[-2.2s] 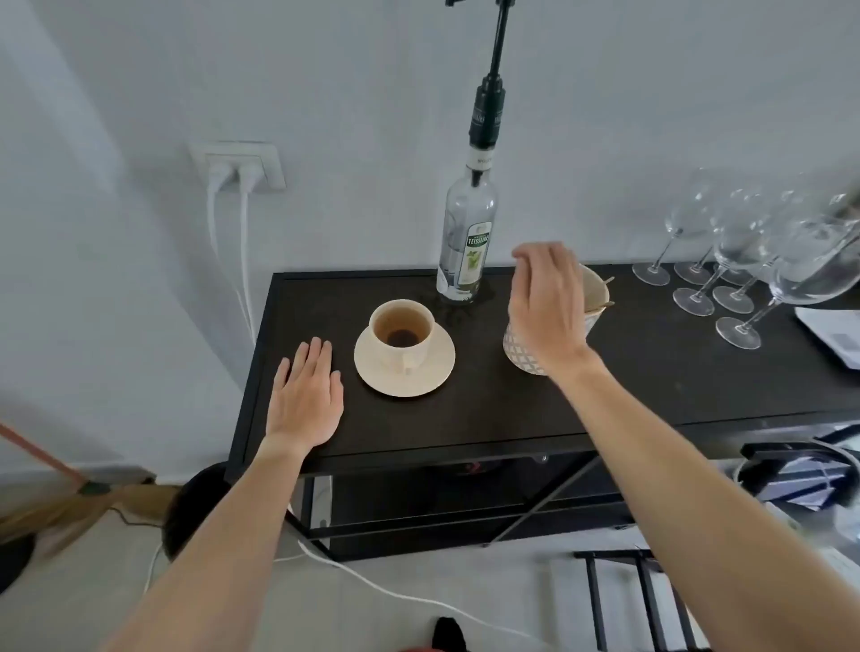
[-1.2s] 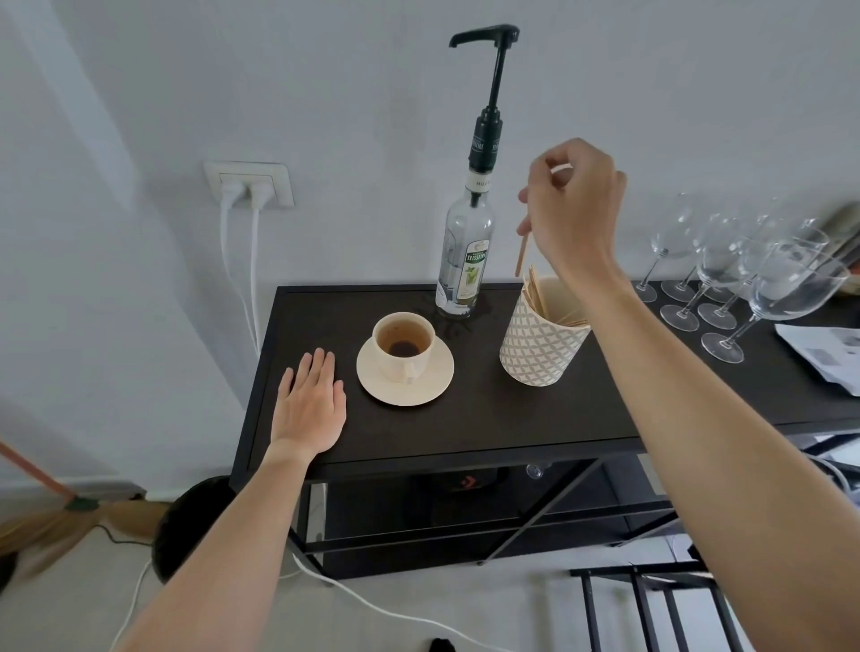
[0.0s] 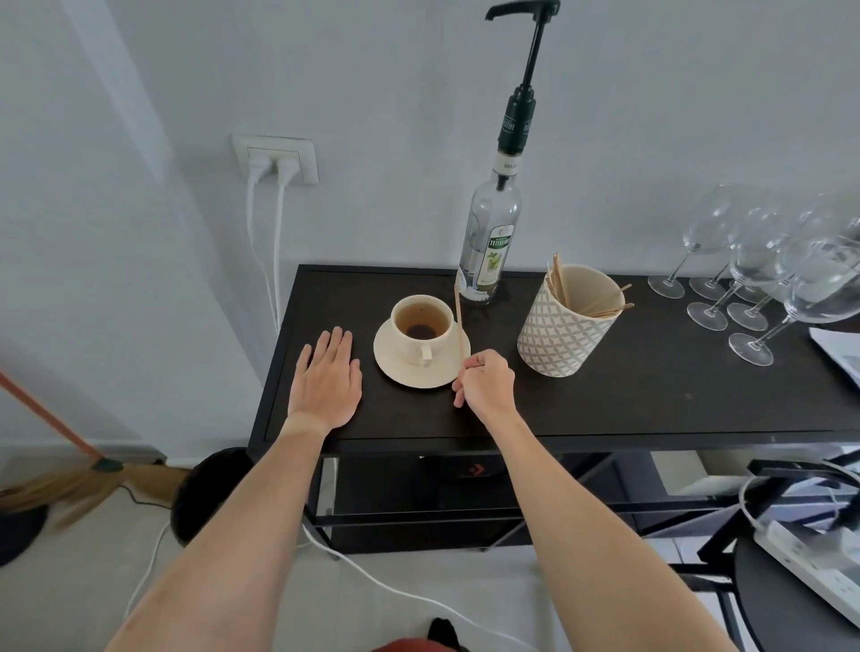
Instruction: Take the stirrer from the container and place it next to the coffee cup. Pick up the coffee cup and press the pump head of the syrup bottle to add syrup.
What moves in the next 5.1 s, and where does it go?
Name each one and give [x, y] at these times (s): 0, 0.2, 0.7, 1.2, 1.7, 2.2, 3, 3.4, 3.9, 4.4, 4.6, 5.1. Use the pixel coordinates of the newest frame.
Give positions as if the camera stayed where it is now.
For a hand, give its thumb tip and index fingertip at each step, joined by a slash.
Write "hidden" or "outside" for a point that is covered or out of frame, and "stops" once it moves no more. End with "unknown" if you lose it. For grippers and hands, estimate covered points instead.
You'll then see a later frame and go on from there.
wooden stirrer: [460, 327] [456, 344] stops
cream coffee cup: [422, 328] [422, 328] [422, 328] [422, 328] [422, 328] [423, 327] [417, 299] [418, 198] [451, 111] [459, 101] [462, 101] [465, 104]
dark green syrup pump head: [532, 8] [532, 8] [532, 8] [532, 8] [532, 8] [532, 8] [532, 8] [532, 8] [523, 10] [519, 30] stops
left hand: [355, 360]/[345, 332] [355, 359]/[346, 331] [355, 360]/[346, 331] [354, 359]/[347, 332] [398, 353]/[401, 361] [422, 347]/[442, 353] [418, 319]/[434, 339] [420, 213]/[433, 224] [454, 127]/[468, 138] [461, 115]/[474, 128] [461, 118]/[476, 130] [466, 120]/[480, 136]
right hand: [476, 378]/[466, 368] [471, 379]/[461, 378] [463, 383]/[457, 386] [488, 382]/[487, 371] [493, 375]/[491, 349] [485, 370]/[491, 345] [496, 365]/[497, 333] [517, 149]/[513, 102] [542, 60]/[527, 6] [544, 81]/[524, 24] [541, 64]/[527, 15] [538, 78]/[523, 22]

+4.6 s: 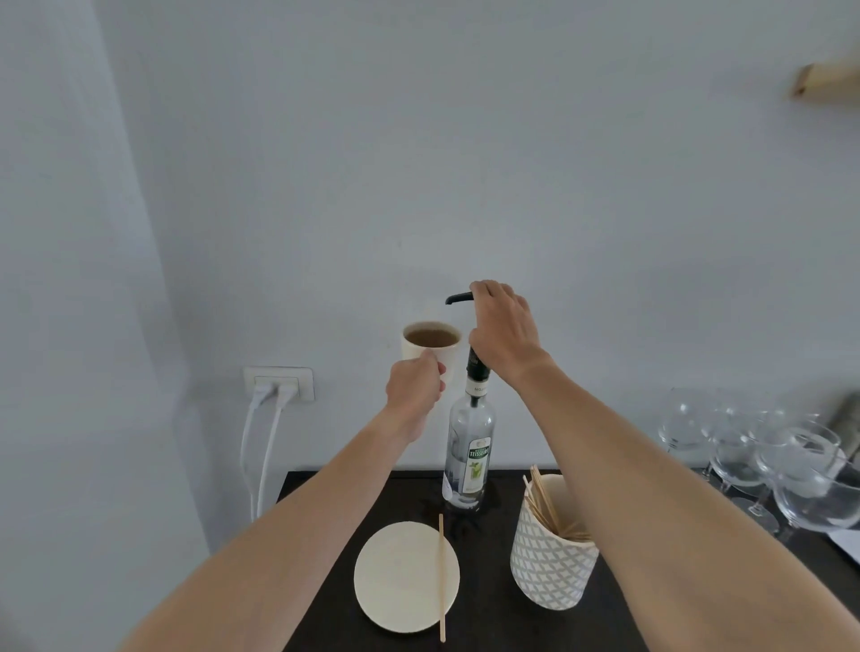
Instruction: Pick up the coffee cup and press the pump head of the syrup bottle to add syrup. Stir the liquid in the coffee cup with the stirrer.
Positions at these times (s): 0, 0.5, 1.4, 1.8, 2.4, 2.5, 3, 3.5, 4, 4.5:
wooden stirrer: [442, 577] [442, 577] [442, 577] [442, 577] [442, 577] [442, 577] [442, 577] [442, 577] [444, 576] [463, 491]
cream coffee cup: [431, 345] [434, 348] [400, 439] [394, 496] [386, 541] [387, 545] [391, 557] stops
left hand: [430, 362]/[442, 371] [434, 364]/[446, 376] [398, 461]/[409, 473] [392, 525]/[406, 538] [379, 569]/[396, 598] [379, 572]/[397, 602] [384, 587]/[402, 616] [382, 575]/[378, 592] [322, 592]/[325, 567] [329, 590]/[322, 553]
right hand: [490, 323]/[475, 291] [489, 332]/[473, 296] [483, 420]/[496, 361] [471, 487]/[475, 435] [483, 596]/[479, 546] [478, 599]/[476, 553] [476, 604]/[475, 561] [462, 633]/[438, 608] [439, 628]/[431, 622] [464, 498]/[459, 494]

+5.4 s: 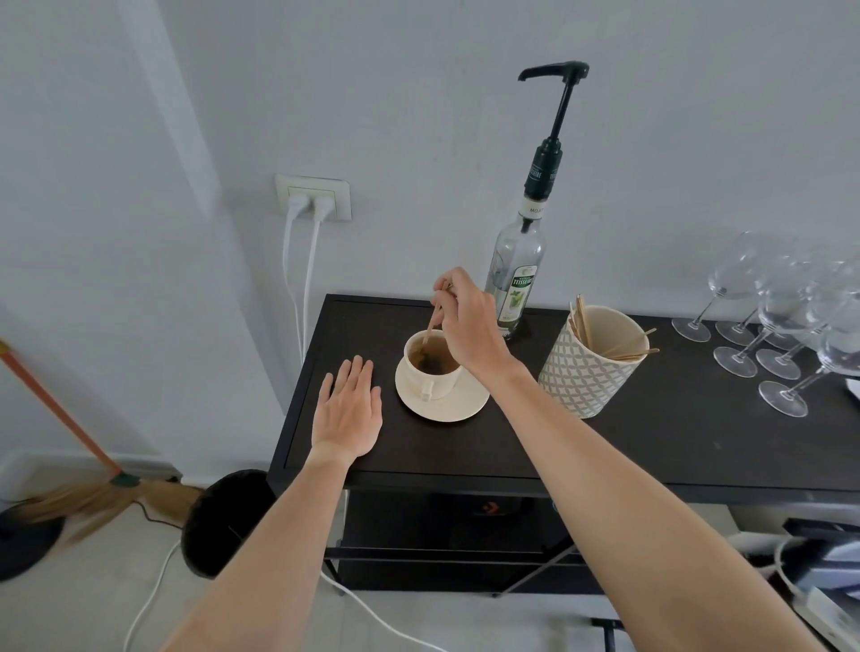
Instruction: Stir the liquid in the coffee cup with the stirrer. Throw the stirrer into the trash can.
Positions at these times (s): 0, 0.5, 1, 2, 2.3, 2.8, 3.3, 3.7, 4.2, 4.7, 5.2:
wooden stirrer: [431, 324] [430, 327] [433, 339] [441, 322] [460, 332] [418, 294] [255, 307] [135, 353] [92, 387] hidden hidden
left hand: [376, 387]/[368, 360] [376, 387]/[368, 360] [376, 387]/[368, 360] [376, 387]/[368, 360] [376, 387]/[367, 360] [358, 396]/[362, 386] [155, 362]/[169, 352] outside outside outside [81, 339]/[102, 325]
right hand: [448, 290]/[436, 294] [451, 291]/[438, 297] [446, 302]/[433, 305] [461, 294]/[446, 296] [475, 304]/[459, 300] [437, 237]/[425, 240] [256, 253]/[247, 263] [129, 306]/[115, 315] [79, 336]/[68, 347] [101, 338]/[90, 341] [222, 286]/[217, 285]

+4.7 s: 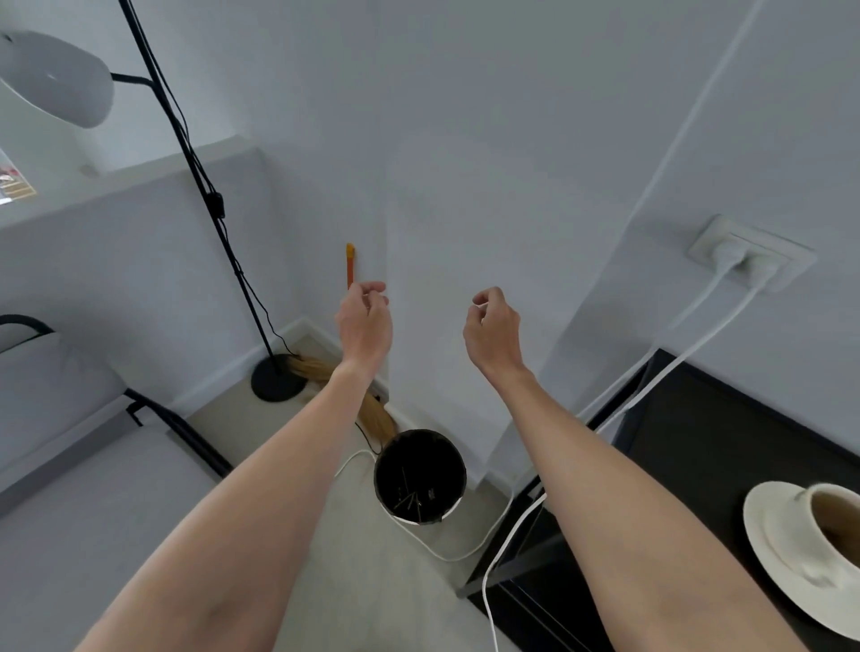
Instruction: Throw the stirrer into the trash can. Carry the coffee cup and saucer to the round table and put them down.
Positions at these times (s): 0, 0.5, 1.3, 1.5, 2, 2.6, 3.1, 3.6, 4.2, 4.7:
cream coffee cup: [826, 535] [826, 535] [826, 535] [826, 535] [826, 535] [849, 546] [826, 541] [794, 511] [590, 415] [292, 400]
cream saucer: [810, 558] [810, 558] [810, 558] [810, 558] [825, 568] [822, 566] [806, 560] [774, 534] [585, 439] [301, 423]
left hand: [372, 295]/[385, 286] [482, 311]/[495, 303] [748, 460]/[741, 482] [769, 488]/[749, 489] [775, 507]/[751, 501] [771, 516]/[753, 514] [755, 515]/[733, 500] [719, 492]/[708, 487] [542, 426]/[542, 434] [243, 436]/[254, 437]
right hand: [484, 311]/[473, 309] [626, 319]/[616, 314] outside outside outside outside outside [840, 580]/[852, 551] [633, 458]/[629, 435] [348, 423]/[346, 405]

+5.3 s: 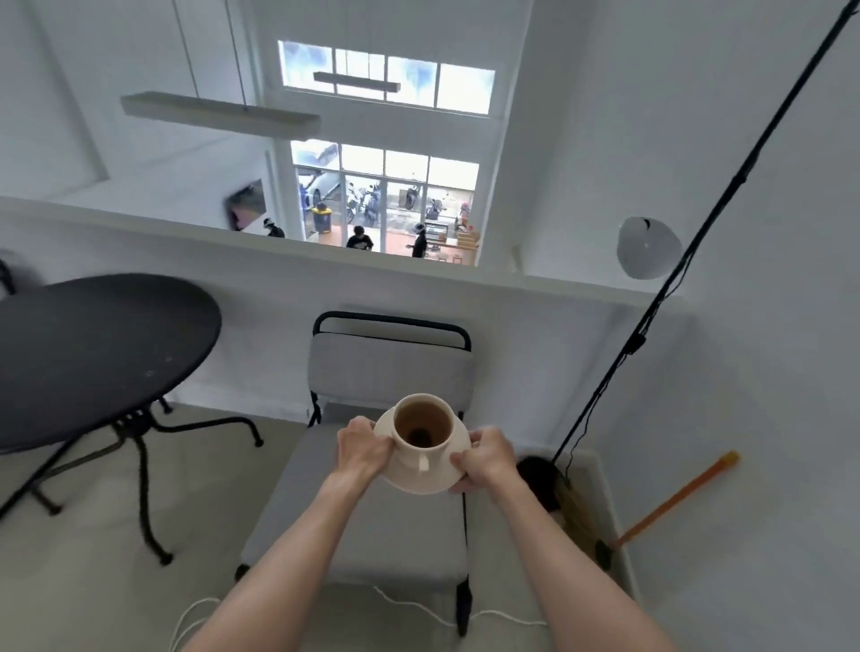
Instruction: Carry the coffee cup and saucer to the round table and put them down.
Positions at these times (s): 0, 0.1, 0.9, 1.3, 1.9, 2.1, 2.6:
cream coffee cup: [422, 429] [392, 415] [160, 374] [109, 376] stops
cream saucer: [422, 449] [393, 433] [167, 386] [114, 386] [111, 382] stops
left hand: [388, 435]/[388, 447] [357, 423]/[358, 435] [125, 391]/[129, 404] [68, 389]/[74, 394] [69, 385]/[71, 388] [70, 384]/[72, 386] [74, 380]/[77, 381]
right hand: [459, 463]/[452, 451] [428, 443]/[423, 434] [200, 378]/[196, 367] [144, 375]/[140, 367] [138, 369]/[138, 364] stops

